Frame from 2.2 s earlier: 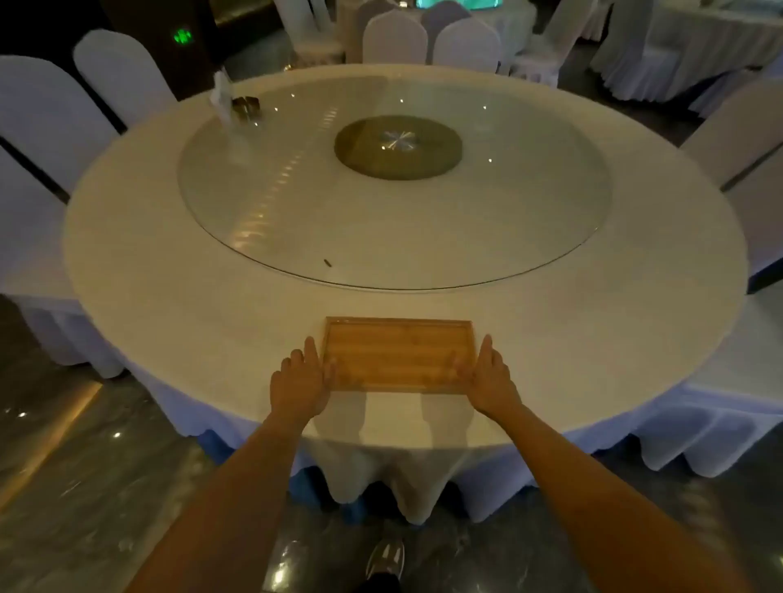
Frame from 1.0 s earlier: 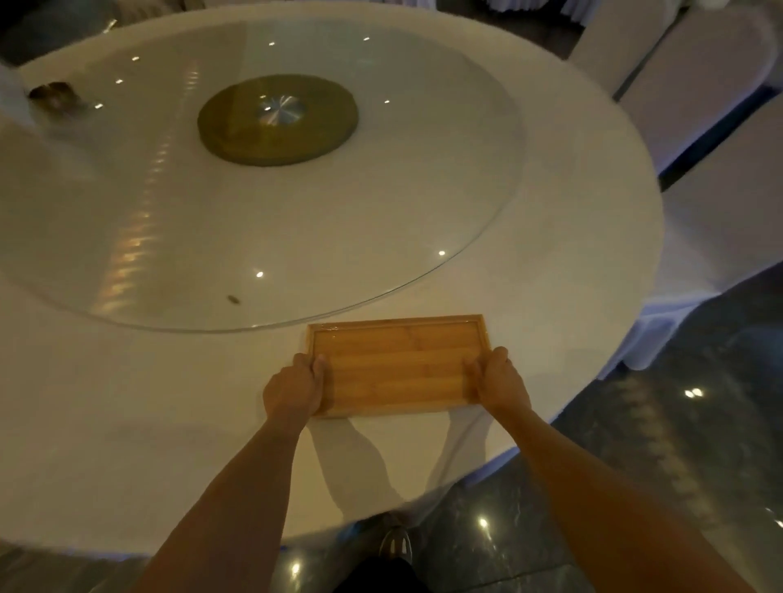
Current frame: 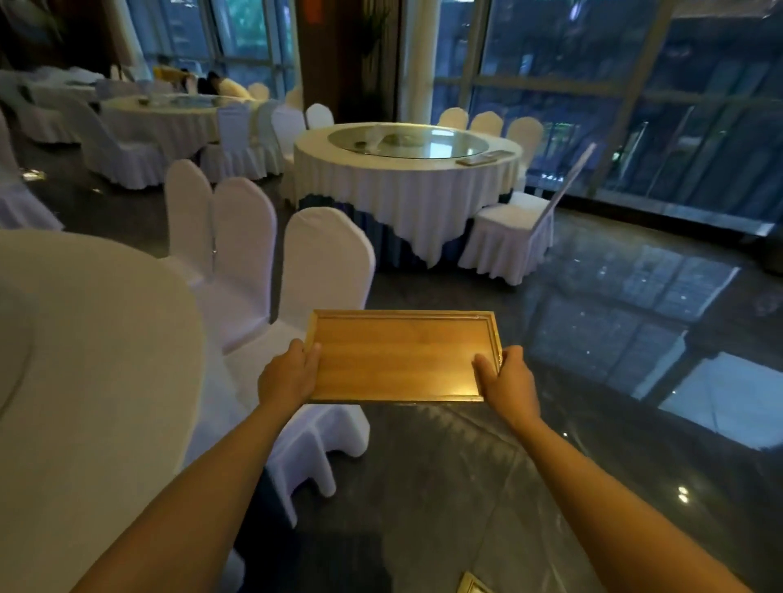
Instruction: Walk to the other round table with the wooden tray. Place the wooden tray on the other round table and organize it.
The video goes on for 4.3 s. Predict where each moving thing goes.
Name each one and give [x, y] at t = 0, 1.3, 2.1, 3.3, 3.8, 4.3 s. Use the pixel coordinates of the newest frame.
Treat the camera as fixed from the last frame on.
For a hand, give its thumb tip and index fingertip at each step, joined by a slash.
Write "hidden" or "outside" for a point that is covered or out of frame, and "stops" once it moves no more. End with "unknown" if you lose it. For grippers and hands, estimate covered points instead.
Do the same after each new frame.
rectangular wooden tray: [403, 356] [504, 176] [494, 146] [480, 158] stops
left hand: [315, 341]/[305, 362] [471, 171]/[467, 181] [471, 144]/[465, 154] [465, 157]/[461, 165] stops
right hand: [477, 353]/[494, 354] [533, 172]/[538, 176] [514, 140]/[517, 143] [491, 155]/[493, 159] stops

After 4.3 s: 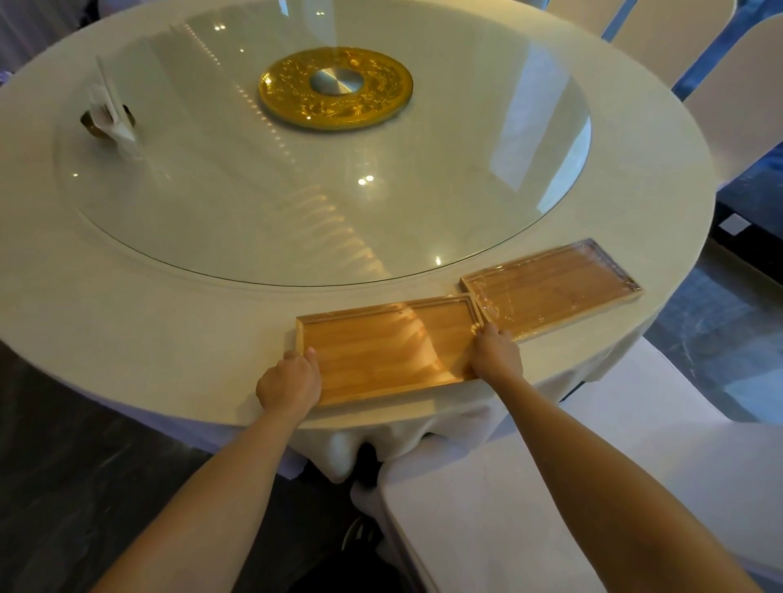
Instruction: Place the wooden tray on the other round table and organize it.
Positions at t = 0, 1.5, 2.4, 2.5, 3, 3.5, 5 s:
rectangular wooden tray: [389, 350] [420, 357] [420, 357] [420, 357] [420, 357] [420, 357] hidden
plastic-wrapped wooden tray: [551, 289] [551, 289] [548, 293] [554, 286] [504, 271] [405, 330] [390, 343]
left hand: [307, 343]/[289, 360] [474, 273]/[446, 270] [483, 263]/[450, 275] [487, 254]/[453, 266] [431, 227]/[397, 245] [328, 294]/[301, 310] [310, 328]/[316, 350]
right hand: [484, 338]/[485, 333] [613, 279]/[625, 279] [615, 281]/[638, 286] [620, 278]/[646, 283] [572, 267]/[602, 275] [473, 324]/[503, 324] [475, 324]/[473, 349]

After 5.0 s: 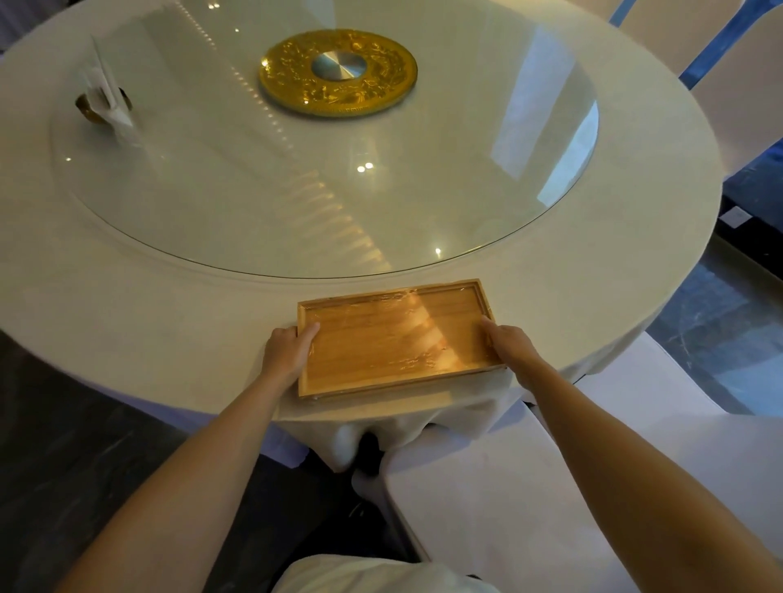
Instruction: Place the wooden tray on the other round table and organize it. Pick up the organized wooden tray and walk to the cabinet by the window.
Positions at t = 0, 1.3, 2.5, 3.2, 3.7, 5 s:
plastic-wrapped wooden tray: [396, 336] [569, 313] hidden hidden hidden hidden
left hand: [316, 320]/[321, 342] [502, 250]/[490, 266] unknown
right hand: [482, 318]/[479, 343] [706, 361]/[667, 377] unknown

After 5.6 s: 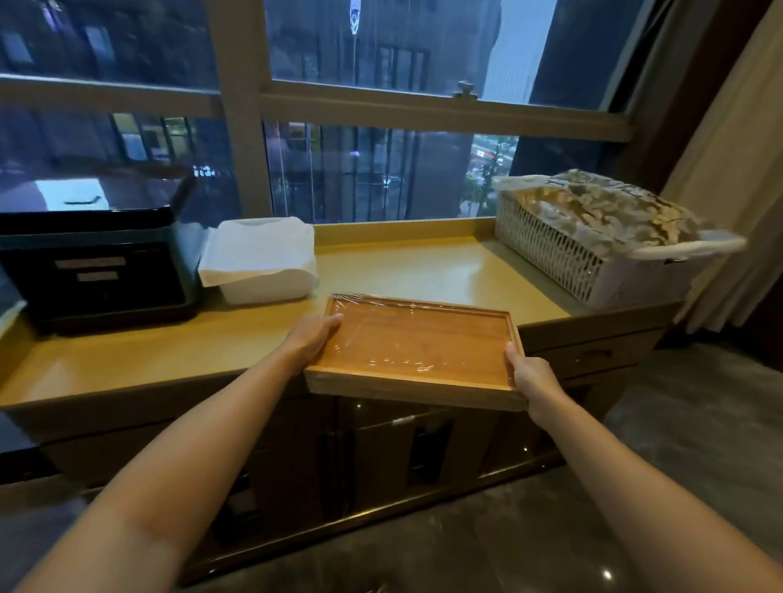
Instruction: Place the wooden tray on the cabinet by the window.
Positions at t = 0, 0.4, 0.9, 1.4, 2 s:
rectangular wooden tray: [414, 390] [418, 286] [407, 261] [401, 258] [399, 260]
plastic-wrapped wooden tray: [418, 342] [416, 256] [401, 239] [395, 239] [394, 241]
plastic-wrapped wooden tray: [414, 399] [418, 291] [408, 264] [403, 261] [400, 263]
left hand: [342, 315]/[350, 334] [364, 239]/[362, 254] [364, 231]/[364, 242] stops
right hand: [509, 342]/[503, 363] [473, 247]/[468, 265] [443, 231]/[444, 242] [433, 233]/[434, 240] [430, 233]/[429, 247]

